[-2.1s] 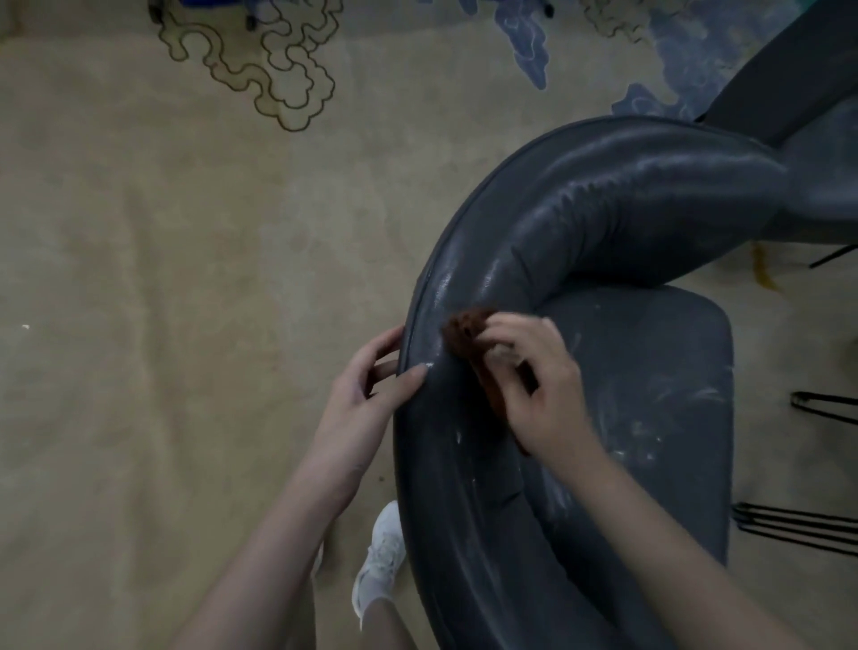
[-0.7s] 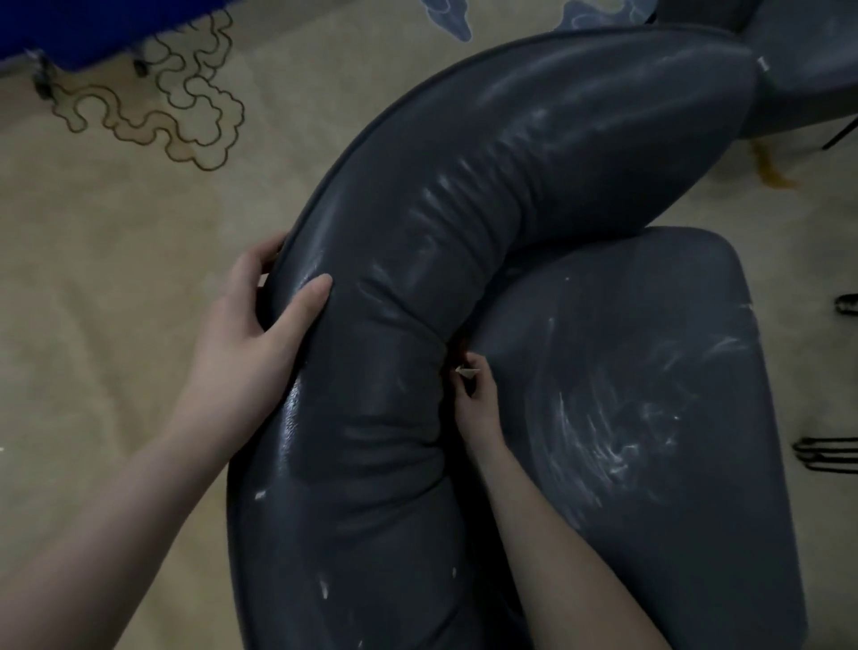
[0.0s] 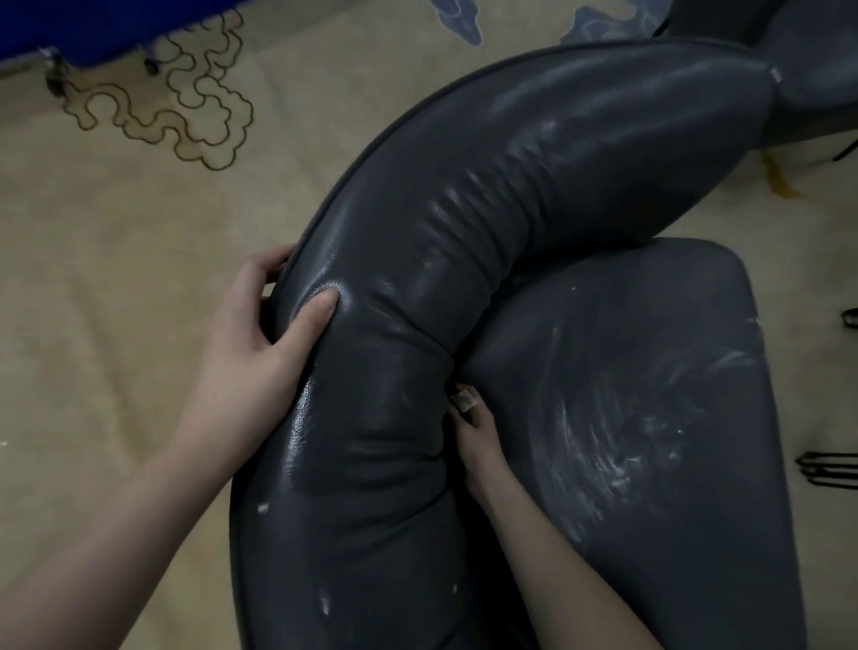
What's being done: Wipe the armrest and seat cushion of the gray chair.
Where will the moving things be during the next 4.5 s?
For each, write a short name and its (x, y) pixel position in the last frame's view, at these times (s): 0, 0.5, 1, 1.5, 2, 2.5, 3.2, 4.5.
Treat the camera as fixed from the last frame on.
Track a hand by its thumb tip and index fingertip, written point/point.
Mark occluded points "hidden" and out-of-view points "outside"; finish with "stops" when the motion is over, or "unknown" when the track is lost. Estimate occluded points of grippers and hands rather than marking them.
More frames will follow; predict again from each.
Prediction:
folded brown cloth with white tag: (460, 401) (457, 406) (397, 426) (335, 479) (231, 611) outside outside (456, 469)
left hand: (336, 288)/(310, 245) (330, 291)/(308, 251) (278, 325)/(280, 287) (270, 353)/(263, 305) (260, 390)/(270, 330) (255, 468)/(258, 405) (276, 510)/(246, 454) (325, 463)/(261, 414)
right hand: (442, 402)/(439, 391) (457, 392)/(453, 383) (401, 414)/(400, 392) (333, 462)/(333, 436) (230, 613)/(240, 569) outside (403, 639)/outside (446, 478)/(443, 470)

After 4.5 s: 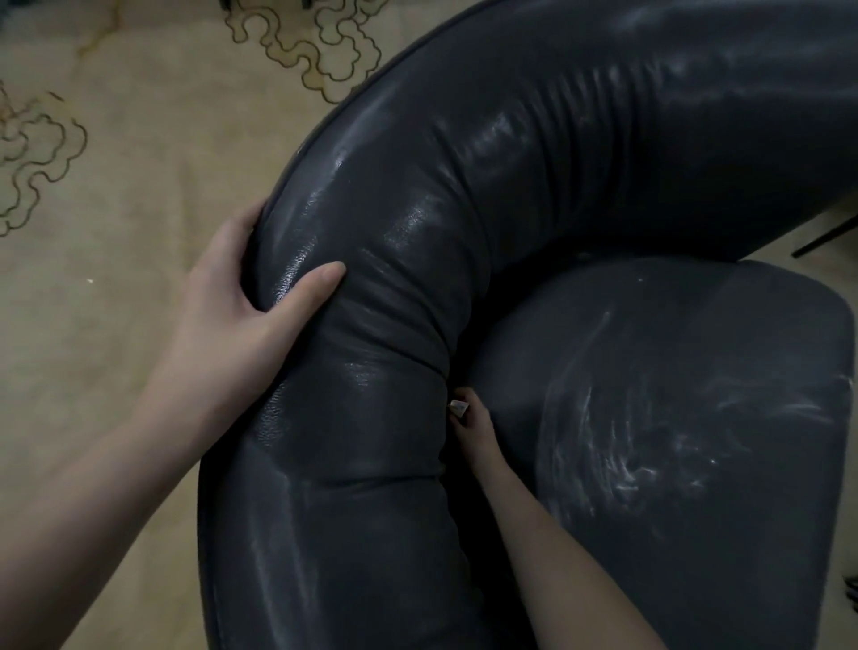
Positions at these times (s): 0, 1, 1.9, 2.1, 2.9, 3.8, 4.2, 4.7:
folded brown cloth with white tag: (457, 410) (459, 422) (265, 366) (215, 487) (189, 543) outside (419, 515) (471, 470)
left hand: (335, 263)/(294, 194) (339, 260)/(289, 193) (233, 356)/(234, 297) (238, 367)/(239, 300) (221, 419)/(240, 361) (249, 457)/(226, 402) (287, 435)/(221, 382) (281, 433)/(218, 383)
right hand: (444, 416)/(444, 405) (456, 402)/(454, 391) (278, 379)/(259, 347) (268, 496)/(213, 479) (215, 548)/(195, 536) (342, 647)/outside (419, 497)/(409, 465) (465, 452)/(464, 439)

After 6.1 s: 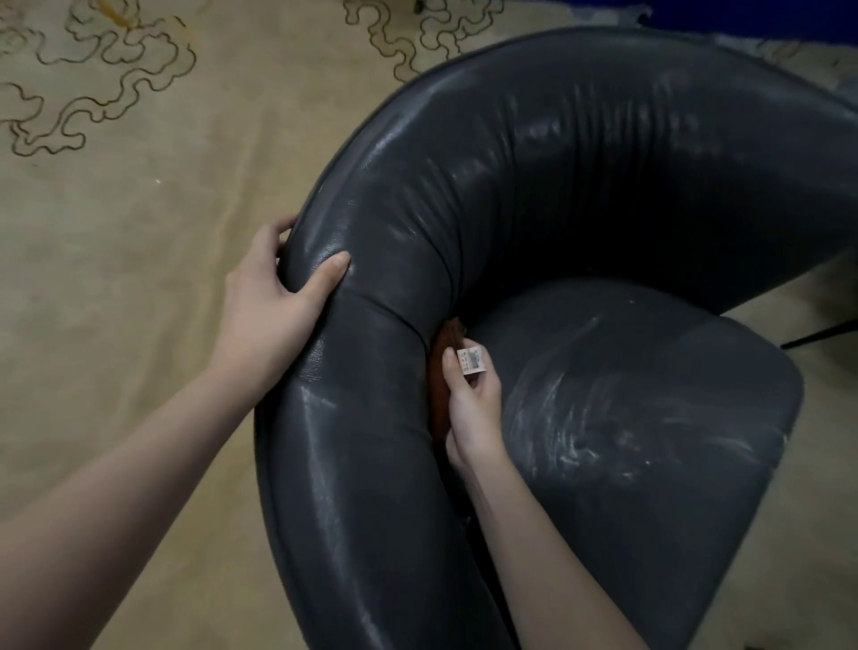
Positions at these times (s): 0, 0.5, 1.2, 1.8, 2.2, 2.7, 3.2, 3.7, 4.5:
folded brown cloth with white tag: (445, 373) (432, 356) (373, 370) (326, 363) (291, 417) (273, 371) (282, 375) (296, 433) (315, 514)
left hand: (344, 255)/(309, 214) (342, 253)/(310, 214) (298, 269)/(300, 233) (269, 325)/(273, 286) (268, 345)/(278, 300) (264, 362)/(267, 315) (269, 366)/(274, 327) (267, 396)/(269, 354) (266, 398)/(268, 362)
right hand: (443, 351)/(446, 339) (433, 335)/(440, 315) (375, 361)/(367, 336) (333, 358)/(314, 312) (333, 411)/(279, 400) (315, 365)/(274, 379) (329, 357)/(279, 373) (351, 422)/(289, 436) (364, 506)/(303, 522)

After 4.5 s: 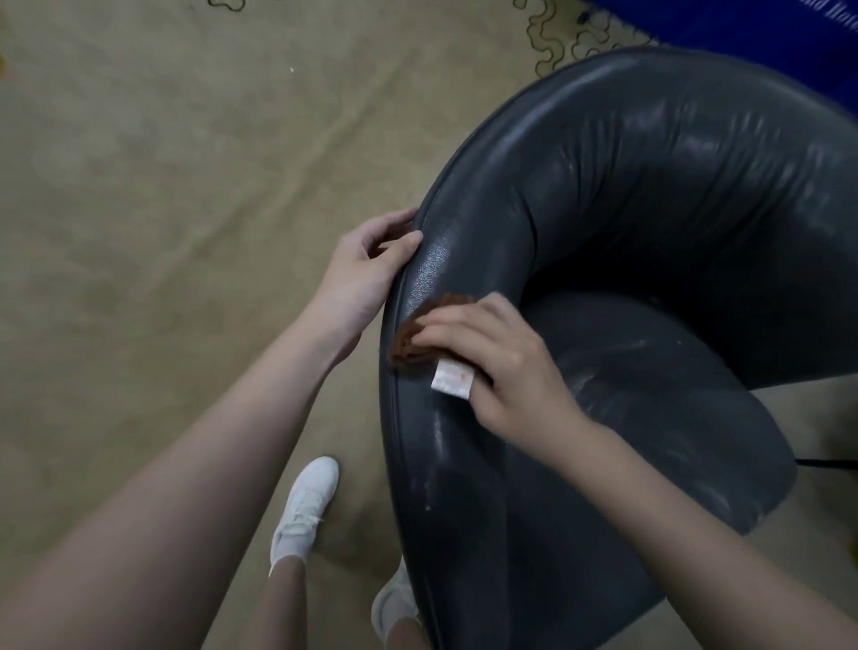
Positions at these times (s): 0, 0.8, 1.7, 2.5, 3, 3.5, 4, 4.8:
folded brown cloth with white tag: (426, 335) (507, 356) (476, 379) (525, 365) (484, 379) (437, 331) (432, 403) (519, 445)
left hand: (416, 238)/(422, 214) (415, 223)/(433, 215) (412, 223)/(431, 217) (411, 224)/(425, 219) (417, 236)/(419, 217) (404, 272)/(403, 237) (396, 334)/(390, 294) (394, 358)/(376, 326)
right hand: (464, 348)/(418, 335) (499, 351)/(510, 336) (459, 370)/(460, 360) (529, 342)/(534, 323) (485, 370)/(482, 342) (457, 345)/(429, 325) (459, 410)/(419, 402) (525, 417)/(532, 405)

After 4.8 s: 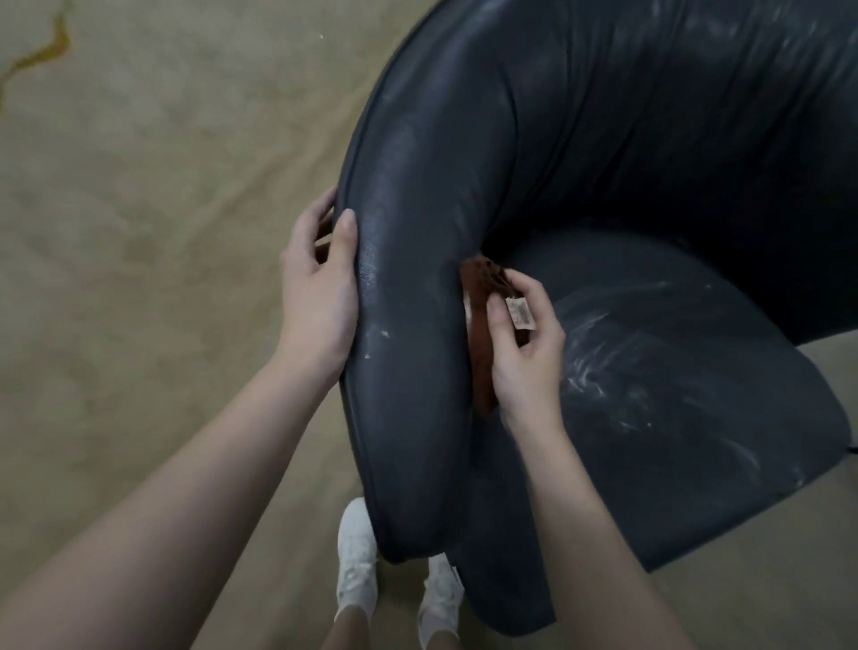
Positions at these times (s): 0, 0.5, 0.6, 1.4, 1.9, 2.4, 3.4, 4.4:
folded brown cloth with white tag: (483, 322) (463, 346) (457, 354) (464, 382) (486, 393) (451, 383) (371, 325) (485, 454)
left hand: (346, 213)/(336, 189) (341, 213)/(342, 192) (340, 212)/(341, 191) (342, 213)/(341, 193) (341, 216)/(339, 196) (346, 215)/(343, 193) (335, 288)/(332, 258) (372, 357)/(333, 318)
right hand: (492, 294)/(496, 274) (451, 340)/(454, 328) (446, 345)/(449, 333) (453, 371)/(453, 357) (487, 360)/(491, 341) (459, 359)/(459, 330) (406, 338)/(357, 323) (489, 426)/(493, 407)

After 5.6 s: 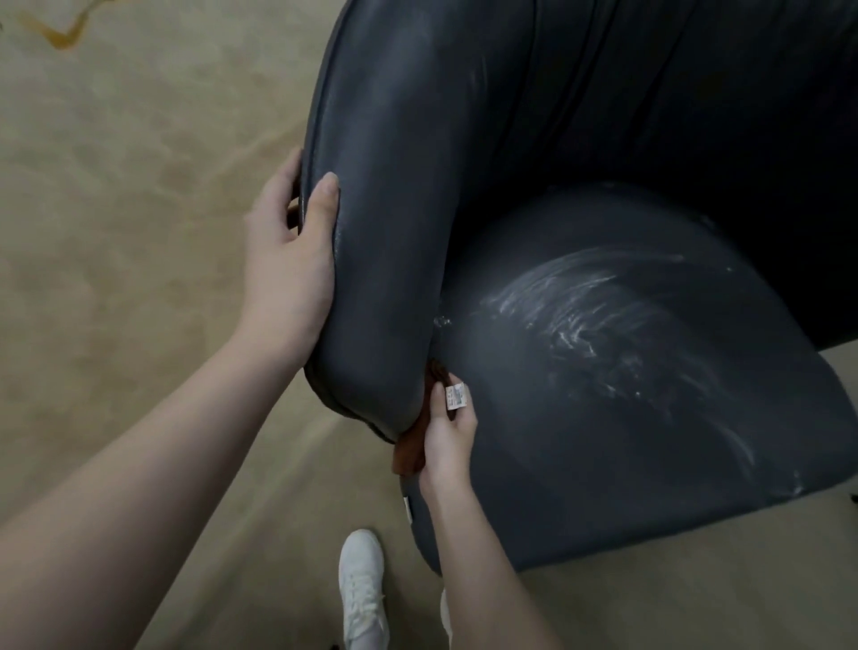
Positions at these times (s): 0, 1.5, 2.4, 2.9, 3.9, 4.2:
folded brown cloth with white tag: (421, 418) (415, 429) (588, 460) (599, 459) (482, 457) (442, 509)
left hand: (326, 177)/(314, 145) (308, 297)/(300, 260) (447, 498)/(406, 474) (496, 569)/(424, 559) (507, 529)/(429, 563) (504, 529)/(432, 557)
right hand: (434, 387)/(432, 369) (409, 391)/(402, 360) (574, 453)/(568, 437) (590, 461)/(581, 446) (481, 458)/(463, 445) (457, 504)/(440, 508)

